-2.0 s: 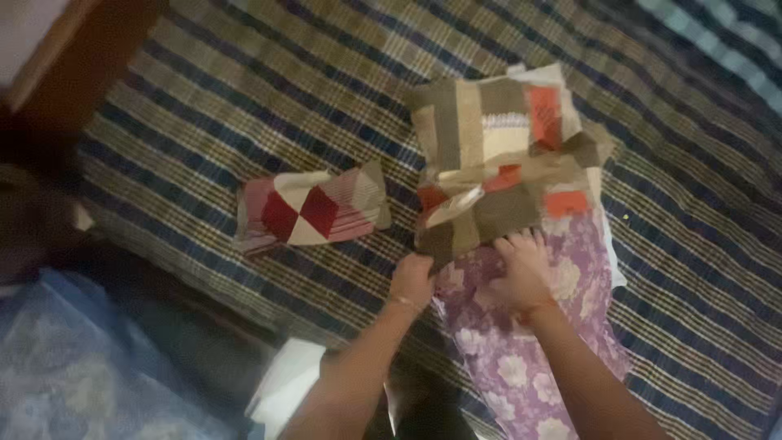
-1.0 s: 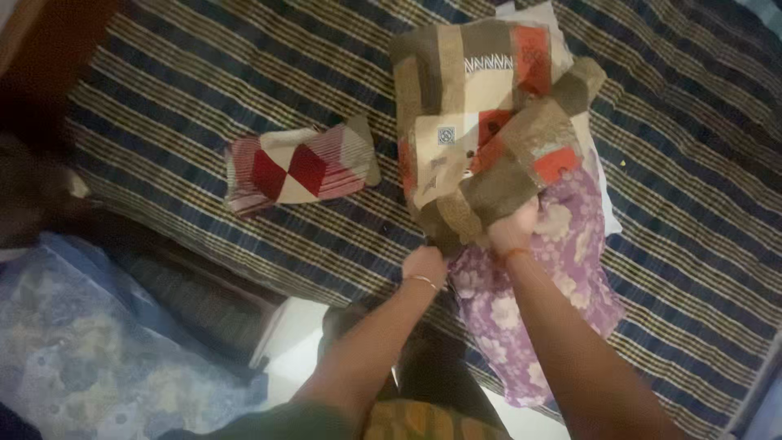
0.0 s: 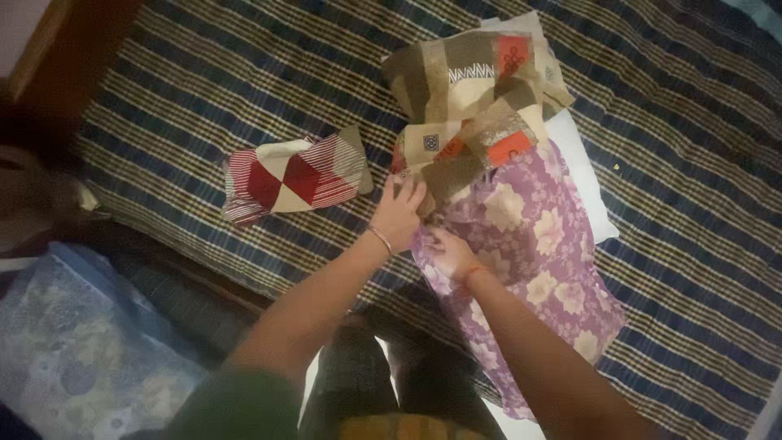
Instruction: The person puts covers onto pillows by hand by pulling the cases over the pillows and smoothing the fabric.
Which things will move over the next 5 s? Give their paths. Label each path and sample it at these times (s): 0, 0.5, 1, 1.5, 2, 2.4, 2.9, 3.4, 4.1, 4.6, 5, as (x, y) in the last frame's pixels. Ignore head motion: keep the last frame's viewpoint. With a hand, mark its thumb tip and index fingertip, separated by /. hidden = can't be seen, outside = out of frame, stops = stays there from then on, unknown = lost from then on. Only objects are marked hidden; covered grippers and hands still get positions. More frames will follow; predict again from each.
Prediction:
brown and orange patchwork pillowcase: (474, 116) (480, 115) (473, 117) (465, 140) (468, 136) (477, 135) (533, 119) outside outside (619, 36) (615, 37)
purple floral pillow: (525, 263) (527, 268) (511, 291) (505, 314) (500, 309) (507, 311) (504, 260) (568, 84) (534, 113) (510, 180) (511, 175)
left hand: (414, 233)/(408, 215) (423, 218)/(425, 196) (472, 193)/(471, 189) (481, 251)/(480, 243) (447, 251)/(439, 236) (391, 204)/(394, 219) (447, 166)/(426, 133) outside outside (511, 20)/(505, 16) (484, 55)/(465, 18)
right hand: (426, 249)/(426, 228) (446, 249)/(439, 230) (493, 195)/(549, 144) (502, 200)/(558, 151) (535, 208)/(545, 199) (551, 206)/(546, 205) (635, 180)/(626, 173) outside outside (701, 117)/(684, 125) (691, 134)/(702, 119)

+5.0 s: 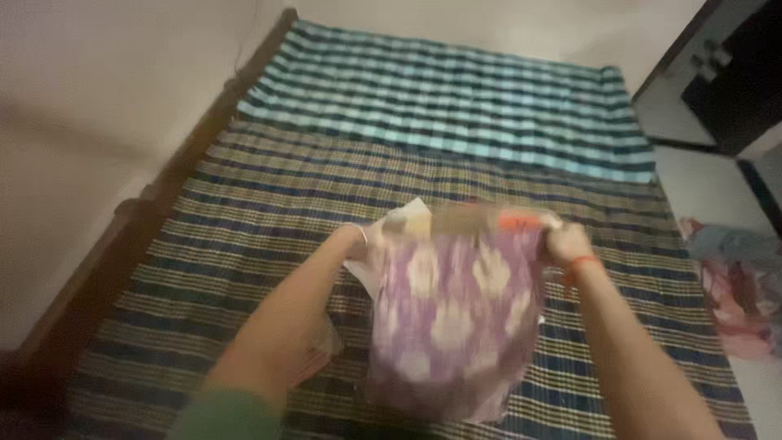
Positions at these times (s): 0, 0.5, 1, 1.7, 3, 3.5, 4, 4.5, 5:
brown and orange patchwork pillowcase: (470, 220) (467, 194) (476, 186) (468, 188) (474, 205) (475, 190) (461, 154) (447, 219) (456, 228)
purple floral pillow: (455, 320) (451, 312) (468, 300) (475, 280) (478, 291) (481, 287) (467, 294) (449, 348) (464, 344)
left hand: (399, 253)/(381, 235) (400, 324)/(368, 318) (429, 311)/(418, 307) (446, 259)/(443, 218) (441, 233)/(451, 233) (499, 218)/(513, 222) (483, 214)/(489, 187) (464, 268)/(464, 262) (453, 296)/(452, 294)
right hand: (549, 254)/(550, 243) (506, 329)/(533, 308) (490, 248)/(491, 238) (452, 203)/(455, 196) (458, 247)/(474, 229) (509, 232)/(516, 219) (517, 248)/(515, 241) (482, 292)/(485, 287) (472, 286)/(476, 278)

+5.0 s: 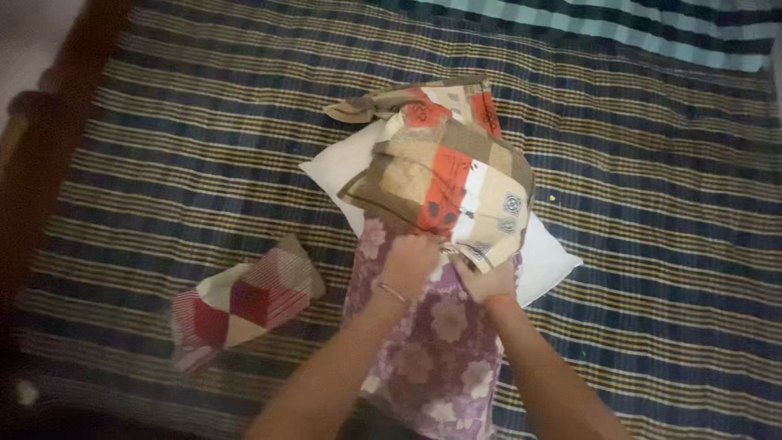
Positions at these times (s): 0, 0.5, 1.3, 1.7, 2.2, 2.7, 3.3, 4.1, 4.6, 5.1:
brown and orange patchwork pillowcase: (442, 171) (451, 163) (445, 169) (434, 175) (444, 180) (454, 196) (419, 204) (422, 212) (451, 203) (449, 214)
purple floral pillow: (434, 324) (429, 317) (418, 320) (418, 320) (434, 323) (433, 333) (413, 351) (429, 369) (440, 355) (461, 370)
left hand: (431, 256)/(430, 255) (376, 210)/(368, 198) (399, 243)/(400, 252) (384, 240)/(385, 243) (394, 258)/(391, 255) (396, 309)/(396, 307) (361, 207)/(363, 190) (494, 290)/(525, 269) (459, 186)/(452, 179) (511, 304)/(526, 283)
right hand: (452, 255)/(460, 240) (466, 237)/(485, 246) (421, 245)/(416, 238) (387, 255)/(404, 220) (398, 245)/(409, 243) (425, 211)/(436, 205) (426, 255)/(439, 238) (462, 262)/(476, 241) (460, 278)/(500, 241) (481, 267)/(501, 254)

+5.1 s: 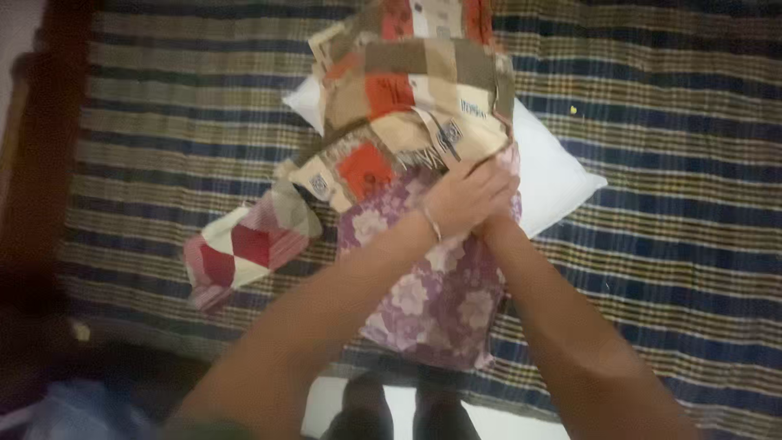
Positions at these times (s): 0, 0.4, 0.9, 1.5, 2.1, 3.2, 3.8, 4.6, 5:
brown and orange patchwork pillowcase: (409, 98) (415, 104) (386, 97) (412, 105) (461, 158) (514, 146) (488, 163) (429, 133) (417, 136)
purple floral pillow: (430, 269) (431, 274) (419, 271) (416, 300) (383, 278) (425, 267) (435, 322) (422, 266) (372, 255)
left hand: (478, 198)/(496, 175) (466, 166)/(477, 135) (481, 72)/(487, 66) (528, 212)/(535, 199) (542, 351)/(591, 347) (410, 175)/(419, 159) (367, 293)/(373, 276) (478, 201)/(490, 174) (469, 235)/(491, 232)
right hand: (457, 165)/(480, 149) (455, 192)/(499, 159) (444, 192)/(459, 155) (451, 200)/(467, 172) (464, 189)/(475, 166) (486, 168)/(487, 154) (483, 150)/(480, 140) (476, 149)/(469, 141) (448, 183)/(439, 180)

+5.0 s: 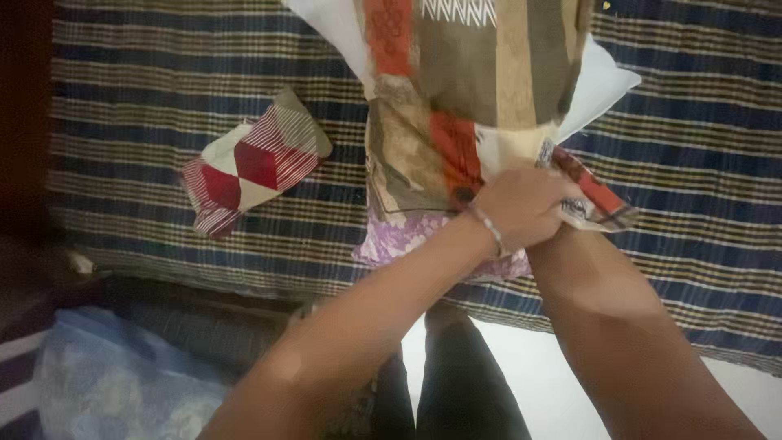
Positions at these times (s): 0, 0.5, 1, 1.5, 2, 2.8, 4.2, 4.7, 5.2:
brown and orange patchwork pillowcase: (470, 98) (447, 109) (463, 110) (484, 38) (447, 144) (422, 85) (473, 83) (466, 108) (402, 52)
purple floral pillow: (422, 238) (452, 240) (449, 253) (408, 219) outside hidden hidden hidden hidden
left hand: (557, 206)/(582, 200) (399, 203)/(396, 167) (388, 201)/(365, 185) (346, 112)/(353, 105) outside unknown
right hand: (503, 149)/(488, 147) (508, 141)/(487, 141) (567, 139)/(534, 136) outside outside unknown

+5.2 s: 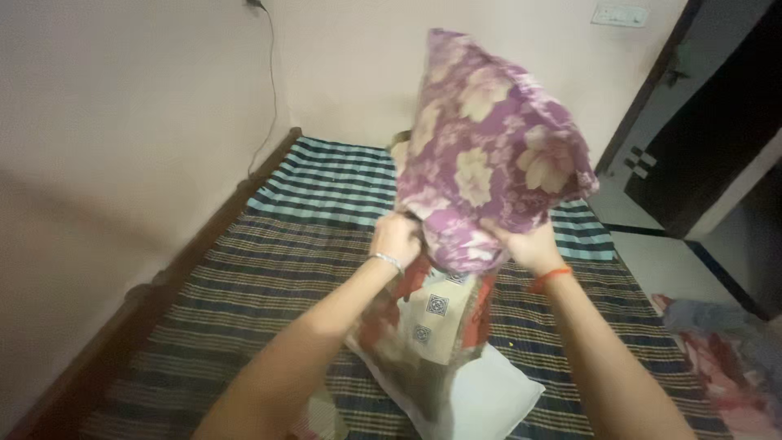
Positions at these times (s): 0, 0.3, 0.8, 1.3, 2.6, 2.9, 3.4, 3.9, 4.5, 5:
brown and orange patchwork pillowcase: (422, 330) (442, 370) (468, 367) (427, 361) (471, 333) (432, 315) (436, 320) (422, 375) (442, 348) (454, 332)
purple floral pillow: (489, 153) (471, 193) (479, 190) (484, 202) (495, 230) (491, 252) (475, 244) (407, 248) (472, 214) (495, 226)
left hand: (420, 241)/(421, 237) (468, 319)/(455, 305) (483, 302)/(469, 293) (445, 247)/(450, 241) (395, 200)/(399, 213) (391, 195)/(387, 205) (366, 184)/(369, 191) (353, 172)/(367, 179) (352, 190)/(361, 209) (364, 166)/(368, 178)
right hand: (483, 224)/(501, 196) (481, 219)/(499, 212) (489, 214)/(504, 202) (464, 258)/(479, 234) (544, 196)/(529, 183) (545, 216)/(527, 205) (538, 215)/(519, 211) (444, 318)/(449, 233) (536, 237)/(522, 230) (552, 200)/(539, 201)

